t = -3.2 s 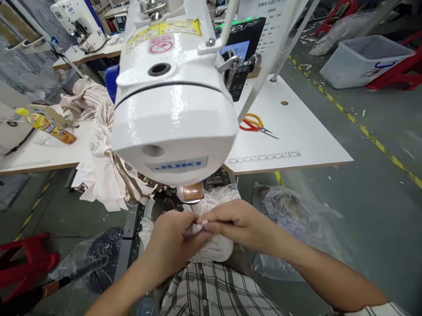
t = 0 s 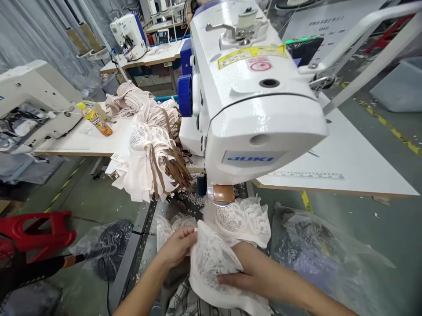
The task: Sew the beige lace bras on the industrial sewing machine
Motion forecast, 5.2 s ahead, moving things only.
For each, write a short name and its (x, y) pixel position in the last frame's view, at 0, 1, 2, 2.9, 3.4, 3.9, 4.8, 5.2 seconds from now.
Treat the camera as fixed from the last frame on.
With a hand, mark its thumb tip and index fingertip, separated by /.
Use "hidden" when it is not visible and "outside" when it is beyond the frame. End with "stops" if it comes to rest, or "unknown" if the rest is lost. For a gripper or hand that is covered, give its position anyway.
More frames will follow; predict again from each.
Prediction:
beige lace bra: (216, 268) (231, 210) (233, 213) (228, 264) (241, 288) (247, 265) (226, 206) (228, 202)
left hand: (199, 230)/(200, 239) (210, 185)/(203, 194) (207, 183)/(194, 191) (229, 225)/(218, 241) (243, 252)/(237, 262) (247, 258)/(233, 261) (213, 183)/(205, 188) (209, 174)/(195, 180)

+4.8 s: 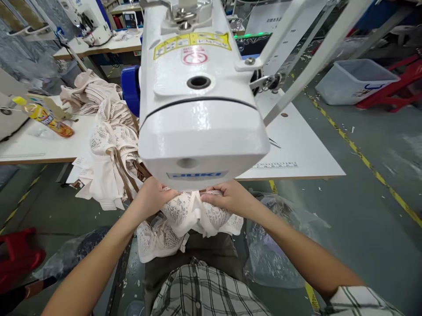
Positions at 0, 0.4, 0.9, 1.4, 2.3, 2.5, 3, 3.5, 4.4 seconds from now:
beige lace bra: (194, 212) (196, 207) (201, 205) (193, 207) (227, 246) (211, 241) (198, 210) (204, 209) (213, 217)
left hand: (182, 188)/(175, 193) (178, 179)/(163, 187) (170, 170)/(160, 187) (179, 173)/(165, 183) (230, 266)/(224, 227) (204, 227)/(201, 223) (179, 187)/(180, 191) (169, 197)/(164, 190) (180, 218)/(181, 202)
right hand: (200, 196)/(205, 200) (200, 189)/(207, 190) (200, 187)/(208, 186) (219, 187)/(205, 184) (219, 260)/(213, 259) (203, 225)/(200, 230) (197, 188)/(209, 196) (204, 190)/(216, 199) (245, 204)/(247, 215)

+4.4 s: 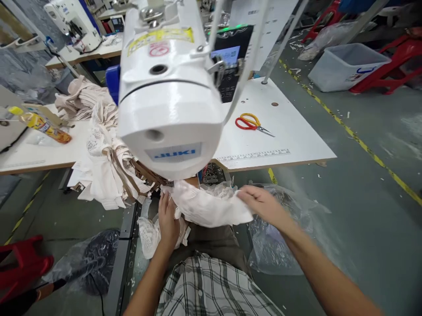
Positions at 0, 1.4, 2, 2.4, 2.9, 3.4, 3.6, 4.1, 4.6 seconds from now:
beige lace bra: (210, 205) (220, 193) stops
beige lace bra: (152, 237) (206, 247) (198, 204) (198, 202) (198, 203) (208, 202) (196, 204) (202, 217) (194, 198)
left hand: (180, 211)/(180, 195) (191, 228)/(180, 241) (178, 182)/(167, 197) (176, 184)/(171, 193) (173, 181)/(157, 195) (175, 193)/(175, 186) (247, 288)/(250, 237) (197, 209)/(184, 220) (184, 178)/(173, 187)
right hand: (239, 191)/(243, 201) (216, 255)/(204, 220) (195, 180)/(203, 187) (196, 182)/(197, 181) (210, 216)/(205, 218) (234, 205)/(232, 214) (226, 261)/(228, 268) (204, 208)/(199, 207) (198, 182)/(203, 186)

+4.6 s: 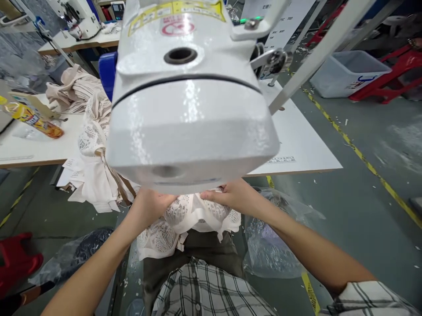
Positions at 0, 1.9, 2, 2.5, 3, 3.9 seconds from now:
beige lace bra: (194, 212) (203, 199) (209, 214) (192, 219) (195, 213) (201, 209)
left hand: (184, 190)/(172, 199) (161, 192)/(158, 193) (173, 215)/(172, 201) (179, 196)/(172, 208) (175, 186)/(171, 195) unknown
right hand: (200, 194)/(205, 198) (240, 184)/(234, 185) (235, 207)/(232, 210) (196, 200)/(218, 208) (192, 189)/(213, 195) (219, 199)/(230, 209)

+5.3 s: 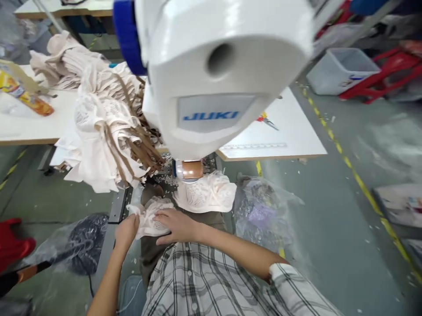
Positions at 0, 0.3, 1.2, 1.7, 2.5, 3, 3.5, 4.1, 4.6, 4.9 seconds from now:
beige lace bra: (153, 217) (164, 224) (208, 198) (202, 182) (207, 185) (215, 190) (199, 187) (201, 175) (198, 175) (197, 174)
left hand: (140, 216)/(138, 224) (151, 216)/(148, 220) (194, 181)/(182, 192) (179, 164)/(175, 172) (175, 163)/(168, 172) (244, 253)/(248, 218) (188, 170)/(174, 182) (182, 148)/(168, 157) unknown
right hand: (156, 245)/(151, 221) (156, 243)/(171, 235) (205, 179)/(216, 190) (199, 162)/(202, 168) (218, 194)/(212, 199) (235, 233)/(236, 245) (203, 175)/(210, 181) (201, 160)/(206, 164) (203, 159)/(203, 157) (218, 155)/(205, 152)

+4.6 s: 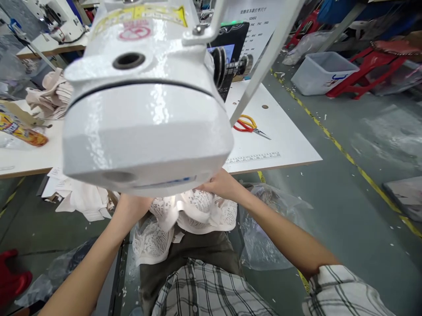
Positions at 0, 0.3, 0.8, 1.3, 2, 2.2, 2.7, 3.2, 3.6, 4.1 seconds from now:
beige lace bra: (185, 207) (184, 205) (194, 201) (210, 246) (187, 215) (187, 214) (191, 213) (190, 214) (216, 215) (203, 218)
beige lace bra: (153, 241) (153, 241) (153, 241) (153, 241) (153, 241) (153, 241) (153, 241) (153, 241) (153, 241) (139, 262)
right hand: (191, 185)/(192, 181) (207, 178)/(196, 173) (223, 185)/(215, 181) (190, 231)/(187, 229) (182, 190)/(195, 195) (183, 191)/(200, 197) (200, 195)/(214, 203) (212, 201)/(217, 210) (263, 207)/(267, 210) (162, 267)/(158, 243)

